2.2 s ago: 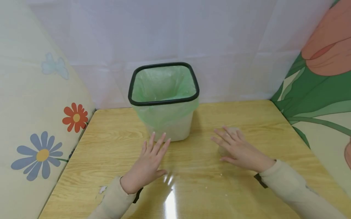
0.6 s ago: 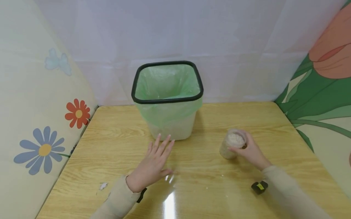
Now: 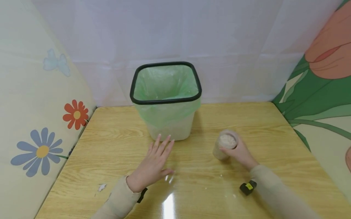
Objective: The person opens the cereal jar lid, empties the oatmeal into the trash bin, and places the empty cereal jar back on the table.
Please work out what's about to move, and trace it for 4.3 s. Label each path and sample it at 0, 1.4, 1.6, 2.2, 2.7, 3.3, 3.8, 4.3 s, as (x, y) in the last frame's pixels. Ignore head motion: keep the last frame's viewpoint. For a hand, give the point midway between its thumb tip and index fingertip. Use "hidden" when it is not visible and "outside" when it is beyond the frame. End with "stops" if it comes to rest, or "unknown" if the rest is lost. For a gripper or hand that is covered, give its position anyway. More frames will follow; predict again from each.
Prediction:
clear jar of oatmeal: (225, 145) (205, 149) (203, 149) (196, 151) (190, 153) (185, 155) (181, 158) (178, 160)
clear round jar lid: (228, 140) (207, 144) (205, 144) (197, 147) (191, 149) (185, 152) (181, 155) (178, 158)
left hand: (181, 157) (182, 158) (183, 158) (183, 157) (183, 157) (184, 157) (186, 158) (188, 158)
right hand: (229, 140) (209, 145) (207, 145) (200, 148) (193, 150) (188, 152) (183, 156) (179, 157)

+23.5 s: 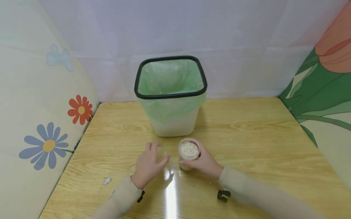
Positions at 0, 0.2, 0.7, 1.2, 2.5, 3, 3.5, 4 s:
clear jar of oatmeal: (188, 154) (192, 153) (197, 156) (203, 157) (215, 151) (219, 148) (222, 143) (226, 140)
clear round jar lid: (160, 154) (161, 158) hidden hidden (162, 165) stops
left hand: (173, 151) (173, 157) (176, 164) (177, 164) (170, 142) (151, 112) (146, 89) (148, 81)
right hand: (190, 151) (194, 151) (200, 154) (207, 156) (218, 151) (220, 146) (224, 137) (227, 133)

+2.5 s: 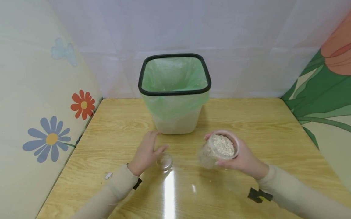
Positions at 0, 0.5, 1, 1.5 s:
clear jar of oatmeal: (218, 150) (221, 147) (224, 141) (228, 139)
left hand: (172, 139) (154, 108) (150, 86) (152, 78)
right hand: (220, 150) (223, 144) (226, 135) (230, 132)

